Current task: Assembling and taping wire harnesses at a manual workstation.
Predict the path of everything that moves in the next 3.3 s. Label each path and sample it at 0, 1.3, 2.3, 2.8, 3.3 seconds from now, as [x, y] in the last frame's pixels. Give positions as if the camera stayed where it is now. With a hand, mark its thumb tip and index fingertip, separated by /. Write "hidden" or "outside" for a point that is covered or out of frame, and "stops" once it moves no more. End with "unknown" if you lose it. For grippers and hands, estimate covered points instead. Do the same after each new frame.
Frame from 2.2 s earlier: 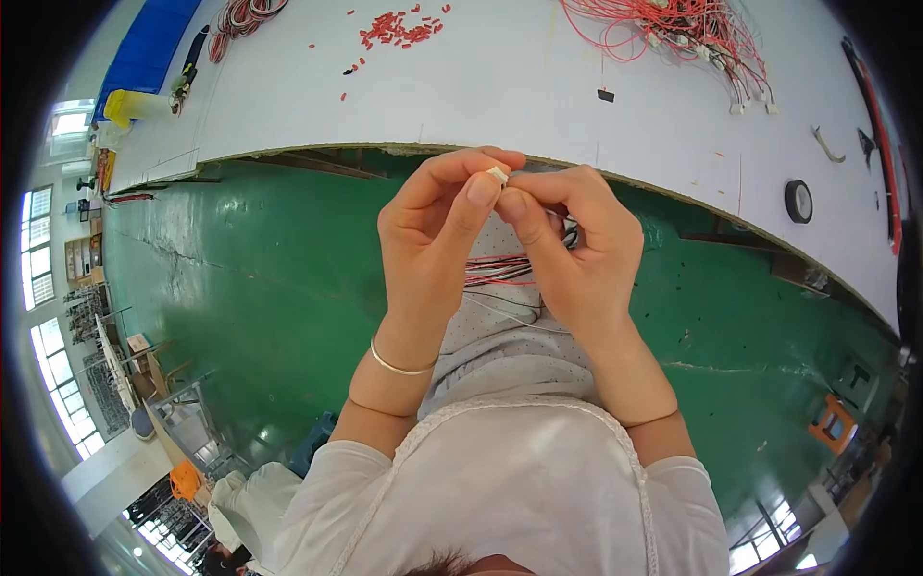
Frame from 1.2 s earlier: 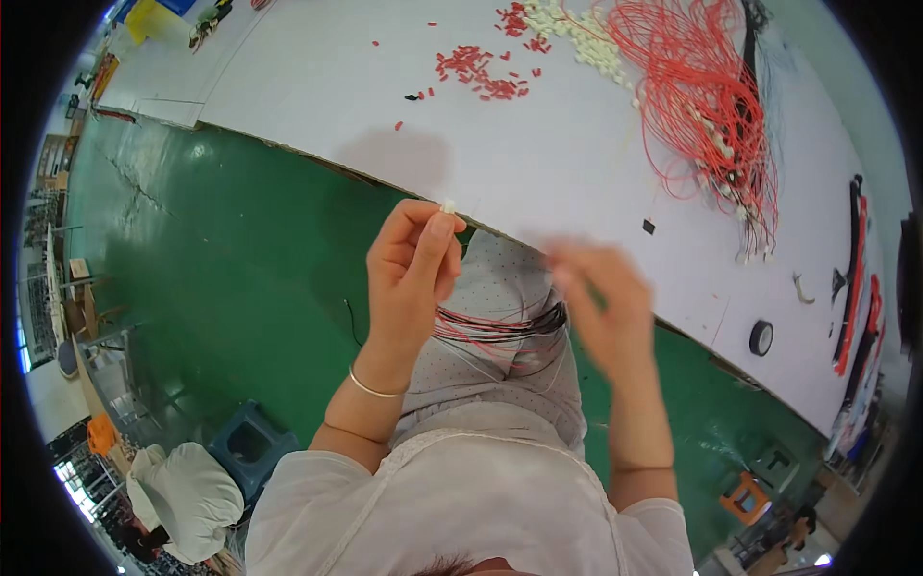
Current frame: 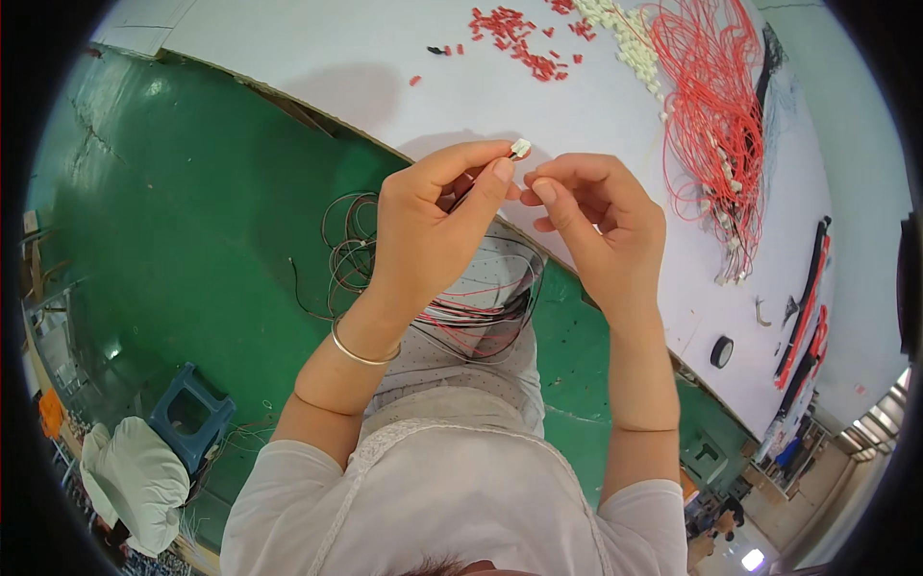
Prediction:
red, white and black wire harness with white connector: [464, 194] [532, 298] [544, 321] [542, 329] [560, 344]
small red connector clip: [531, 184] [586, 292] [595, 324] [597, 325] [608, 352]
left hand: [504, 169]/[514, 153] [574, 300]/[576, 295] [583, 332]/[592, 322] [589, 334]/[595, 330] [579, 349]/[594, 341]
right hand: [541, 188]/[546, 169] [588, 307]/[605, 266] [602, 331]/[613, 298] [599, 334]/[609, 299] [597, 347]/[621, 323]

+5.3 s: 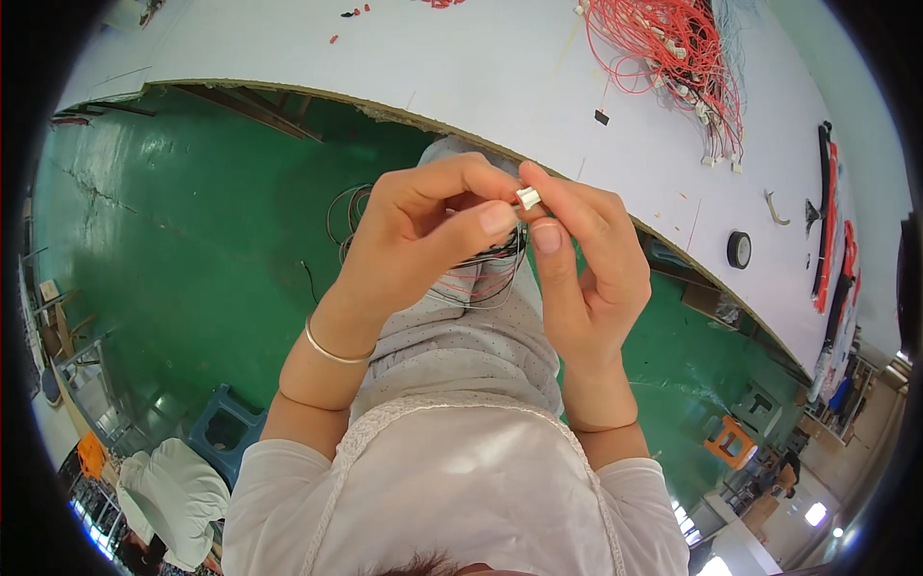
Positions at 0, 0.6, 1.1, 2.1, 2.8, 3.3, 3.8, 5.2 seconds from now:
red, white and black wire harness with white connector: [516, 210] [575, 213] [607, 237] [415, 365] [565, 347] [534, 274] [454, 267] [460, 278]
black tape roll: [738, 249] [738, 249] [738, 249] [738, 249] [738, 249] [738, 249] [664, 271] [475, 302]
left hand: [499, 207]/[513, 209] [563, 210]/[587, 204] [587, 233]/[594, 224] unknown
right hand: [533, 224]/[530, 172] [545, 248]/[566, 169] [634, 261]/[634, 245] [486, 339]/[481, 301] [839, 429]/[831, 424] [751, 340]/[747, 333] [658, 303]/[661, 285] [490, 323]/[476, 313]

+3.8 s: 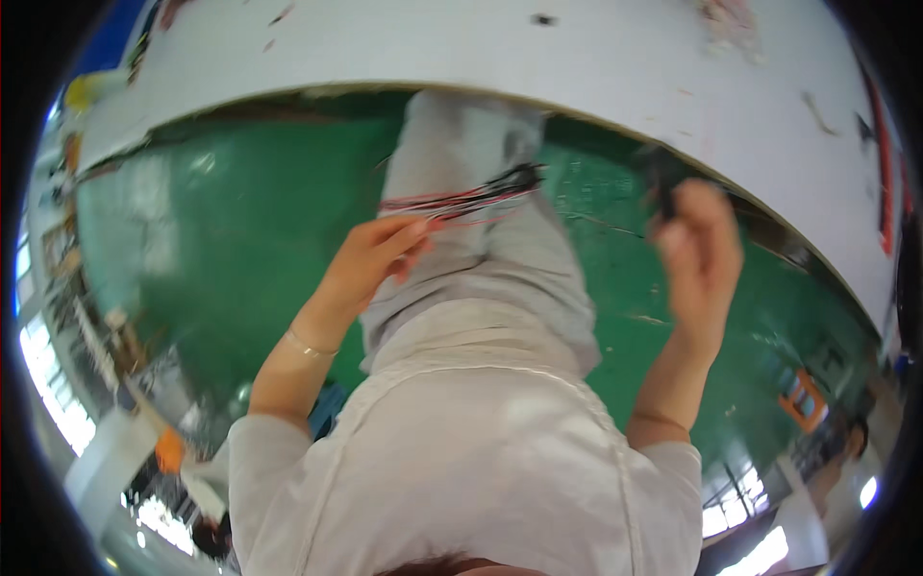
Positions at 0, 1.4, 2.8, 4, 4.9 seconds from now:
red, white and black wire harness with white connector: [440, 219] [434, 228] [420, 245] [437, 249] [433, 208]
black tape roll: [663, 184] [458, 250] [417, 248] [433, 219] [444, 233]
left hand: [420, 225]/[434, 233] [427, 246]/[433, 224] [405, 234]/[412, 240] [428, 248]/[419, 246] [423, 243]/[443, 211]
right hand: [663, 225]/[666, 203] [477, 271]/[467, 262] [443, 247]/[450, 245] [443, 235]/[440, 226] [434, 206]/[440, 228]

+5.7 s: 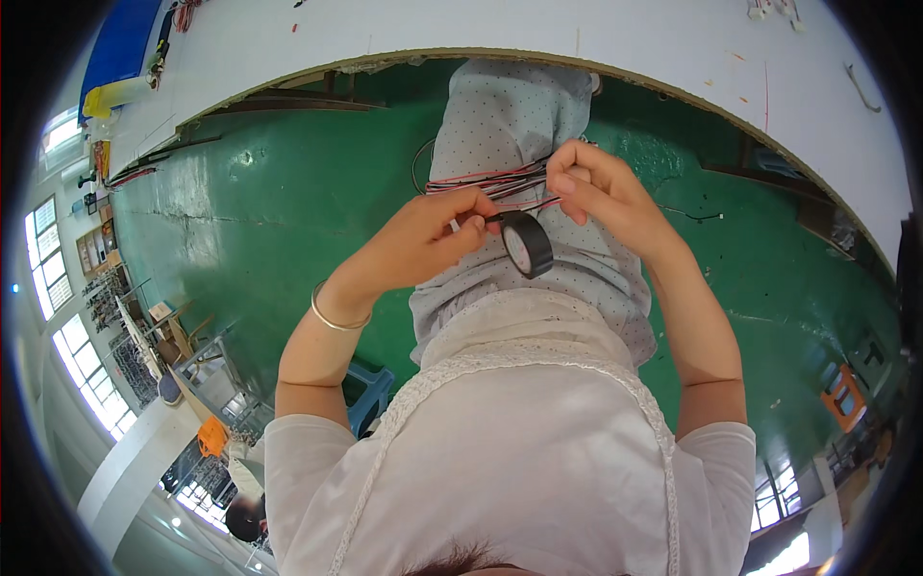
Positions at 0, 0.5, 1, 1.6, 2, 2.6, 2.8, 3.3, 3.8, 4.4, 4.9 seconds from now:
red, white and black wire harness with white connector: [537, 206] [510, 221] [513, 202] [532, 211] [524, 194] [528, 212] [560, 198] [557, 185] [563, 193] [571, 210] [603, 223]
black tape roll: [525, 243] [518, 216] [520, 167] [535, 239] [531, 164] [531, 196] [550, 173] [556, 231] [563, 174] [560, 182] [591, 189]
left hand: [481, 229]/[493, 231] [512, 233]/[499, 226] [501, 196]/[511, 228] [516, 230]/[505, 214] [518, 224]/[501, 186] [535, 228]/[512, 227] [542, 213]/[525, 216] [523, 214]/[536, 200] [547, 204]/[541, 201] [565, 221]/[552, 211] [566, 221]/[578, 236]
right hand: [551, 180]/[560, 200] [527, 217]/[534, 224] [526, 184]/[524, 177] [552, 190]/[567, 210] [540, 158]/[527, 185] [551, 183]/[558, 211] [549, 158]/[533, 188] [577, 186]/[590, 200] [567, 160]/[554, 190] [574, 186]/[583, 212] [636, 195]/[638, 216]

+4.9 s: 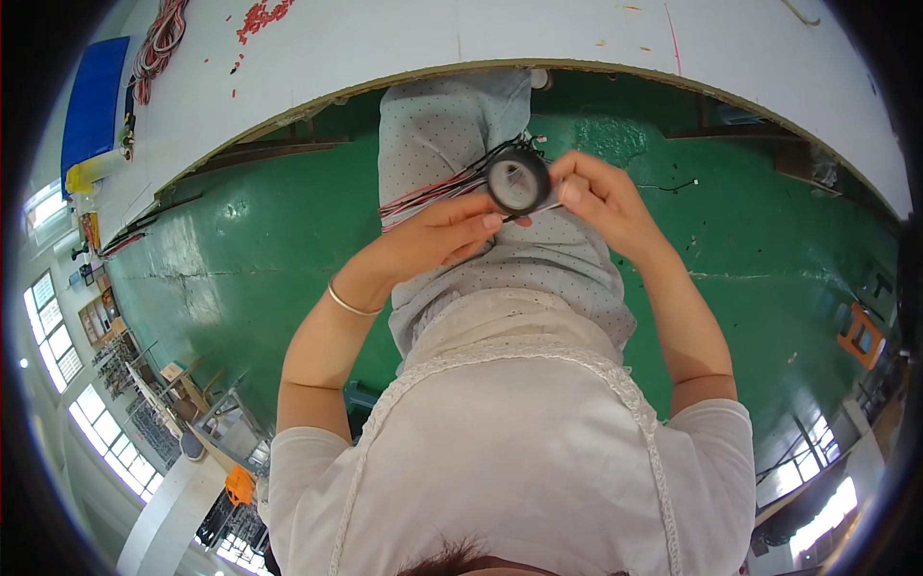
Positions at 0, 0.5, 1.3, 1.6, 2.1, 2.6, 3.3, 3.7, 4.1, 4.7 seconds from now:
red, white and black wire harness with white connector: [537, 212] [520, 190] [511, 190] [522, 193] [506, 196] [494, 180] [508, 192] [524, 191] [502, 181] [521, 194]
black tape roll: [518, 181] [506, 198] [509, 156] [510, 206] [505, 161] [502, 186] [506, 189] [517, 224] [510, 187] [512, 192]
left hand: [501, 217]/[519, 229] [489, 204]/[492, 210] [486, 213]/[483, 215] [488, 201]/[493, 215] [485, 200]/[491, 223] [483, 190]/[482, 187] [495, 195]/[490, 193] [483, 206]/[492, 225] [499, 198]/[494, 190] [501, 201]/[497, 194]
right hand: [557, 176]/[570, 197] [538, 226]/[519, 186] [514, 161]/[514, 175] [535, 160]/[536, 189] [522, 167]/[515, 179] [506, 181]/[527, 202] [506, 178]/[530, 203] [556, 172]/[544, 199] [511, 179]/[523, 195] [521, 173]/[539, 205]

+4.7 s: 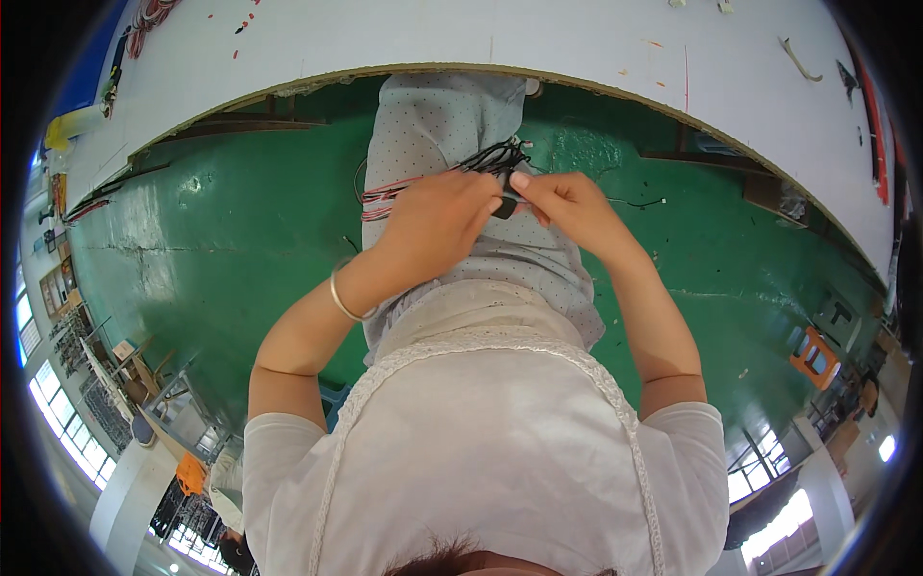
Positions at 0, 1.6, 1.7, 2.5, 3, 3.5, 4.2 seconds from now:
red, white and black wire harness with white connector: [513, 199] [509, 197] [506, 197] [488, 187] [480, 212] [389, 195] [376, 195]
black tape roll: [505, 196] [498, 210] [498, 206] [489, 201] [496, 215] [761, 206] [746, 36]
left hand: [494, 203]/[491, 196] [487, 205]/[479, 201] [490, 203]/[483, 198] [478, 201]/[467, 207] [475, 219]/[472, 217] [367, 211]/[362, 207] [129, 267]/[132, 264]
right hand: [516, 179]/[527, 211] [519, 187]/[539, 209] [516, 189]/[537, 211] [492, 216]/[497, 201] [482, 220]/[488, 213] [771, 202]/[772, 187] [556, 214]/[573, 223]

